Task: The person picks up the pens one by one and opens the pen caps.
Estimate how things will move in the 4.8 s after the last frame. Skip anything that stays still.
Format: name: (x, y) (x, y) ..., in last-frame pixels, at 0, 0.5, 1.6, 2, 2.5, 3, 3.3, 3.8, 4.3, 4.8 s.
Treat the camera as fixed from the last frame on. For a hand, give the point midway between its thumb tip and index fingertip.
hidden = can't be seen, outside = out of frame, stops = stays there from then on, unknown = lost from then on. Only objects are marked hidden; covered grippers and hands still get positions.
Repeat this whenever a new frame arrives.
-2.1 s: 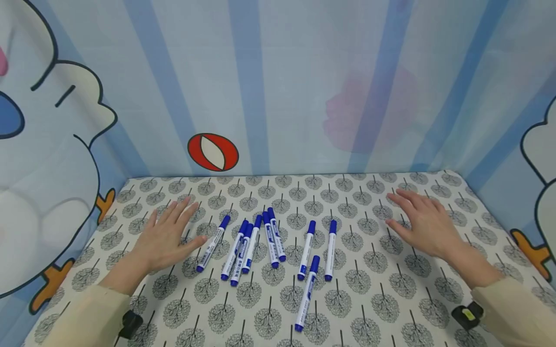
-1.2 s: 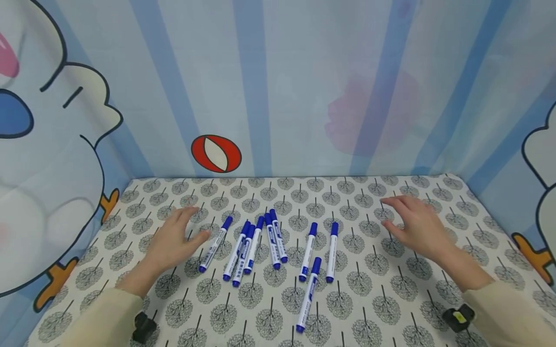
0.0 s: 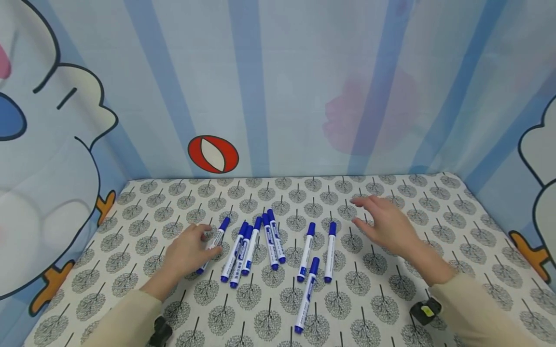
white marker pen: (213, 247) (212, 247) (213, 236) (221, 232) (239, 233) (259, 235) (267, 236) (277, 236) (282, 236) (285, 235)
blue pen cap: (225, 224) (225, 223) (232, 218) (243, 217) (264, 222) (286, 230) (295, 232) (306, 233) (310, 234) (313, 233)
left hand: (221, 234) (223, 237) (224, 229) (230, 226) (245, 228) (263, 232) (271, 231) (281, 232) (285, 232) (287, 231)
right hand: (347, 208) (337, 211) (327, 214) (324, 215) (315, 215) (308, 218) (303, 221) (297, 228) (300, 232) (303, 231)

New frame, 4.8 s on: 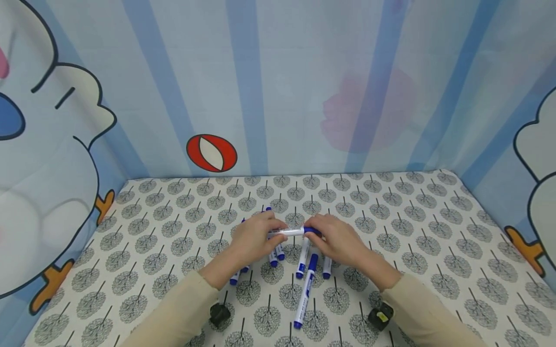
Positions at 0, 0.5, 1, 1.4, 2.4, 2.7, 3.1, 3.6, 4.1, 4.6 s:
white marker pen: (284, 232) (286, 231) (266, 222) (259, 225) (212, 220) (196, 221) (172, 223) (154, 227) (134, 233) (119, 243)
blue pen cap: (312, 230) (314, 229) (339, 220) (337, 222) (350, 217) (353, 216) stops
left hand: (286, 229) (288, 227) (266, 219) (258, 223) (217, 221) (203, 220) (183, 221) (165, 226) (147, 232) (132, 243)
right hand: (301, 228) (304, 228) (329, 220) (327, 219) (342, 215) (344, 214) stops

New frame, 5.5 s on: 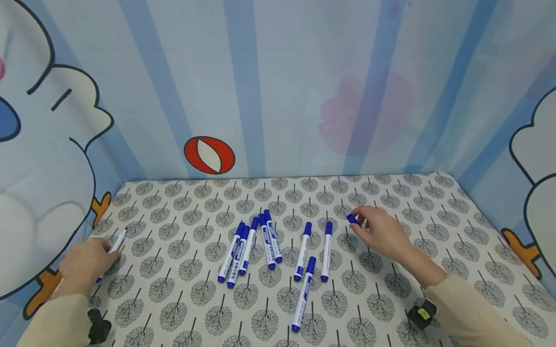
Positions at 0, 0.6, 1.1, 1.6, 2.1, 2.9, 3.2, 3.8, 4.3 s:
left hand: (125, 251) (126, 249) (129, 240) (152, 232) (172, 228) (194, 234) (198, 235) (201, 237) (211, 239)

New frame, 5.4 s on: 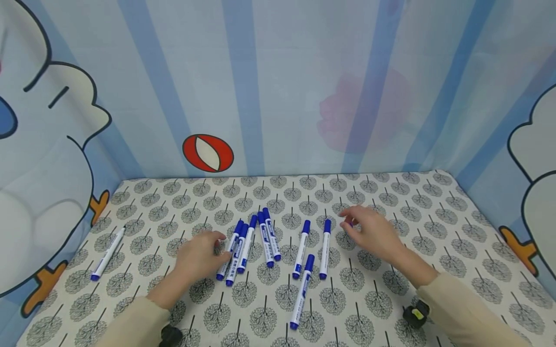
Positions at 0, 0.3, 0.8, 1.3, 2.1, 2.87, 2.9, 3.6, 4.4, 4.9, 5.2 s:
white marker pen: (228, 252) (229, 251) (228, 250) (223, 248) (230, 238) (258, 238) (260, 237) (277, 241) (282, 240) (283, 239) (274, 238)
blue pen cap: (239, 227) (239, 227) (239, 227) (238, 225) (254, 219) (286, 228) (287, 228) (306, 236) (310, 237) (311, 237) (321, 231)
left hand: (232, 242) (234, 243) (235, 244) (232, 239) (238, 231) (260, 235) (261, 235) (277, 236) (280, 236) (280, 236) (270, 235)
right hand: (335, 216) (333, 218) (329, 220) (330, 220) (319, 220) (307, 222) (307, 223) (299, 231) (301, 234) (301, 234) (313, 229)

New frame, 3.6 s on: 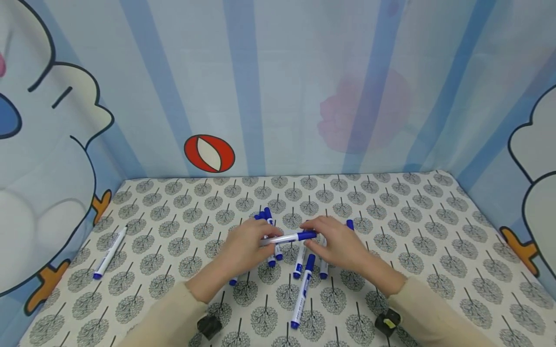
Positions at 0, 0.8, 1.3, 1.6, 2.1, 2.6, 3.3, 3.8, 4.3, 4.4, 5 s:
white marker pen: (278, 240) (283, 240) (285, 238) (275, 237) (267, 237) (260, 235) (233, 231) (206, 229) (182, 230) (177, 231) (153, 236)
blue pen cap: (307, 235) (311, 237) (312, 236) (322, 231) stops
left hand: (278, 236) (281, 236) (281, 235) (271, 234) (264, 235) (257, 233) (232, 230) (208, 228) (186, 229) (183, 230) (162, 237)
right hand: (300, 231) (302, 234) (302, 234) (314, 229) stops

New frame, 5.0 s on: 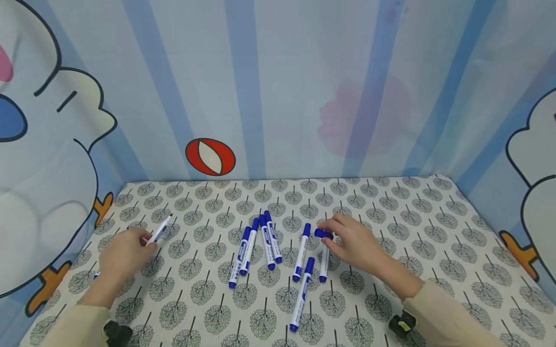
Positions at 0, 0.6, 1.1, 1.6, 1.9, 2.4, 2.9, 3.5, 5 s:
white marker pen: (154, 238) (137, 243) (130, 247) (128, 248) (126, 249) (125, 250) (125, 250) hidden (124, 255)
blue pen cap: (323, 233) (323, 234) (321, 234) (321, 235) (322, 235) (322, 236) (323, 235) (326, 229) (357, 221)
left hand: (162, 239) (145, 245) (139, 250) (136, 250) (134, 251) (133, 250) (134, 244) (154, 237) (211, 236)
right hand: (316, 230) (316, 230) (315, 231) (315, 232) (315, 232) (315, 233) (316, 232) (321, 227) (350, 219)

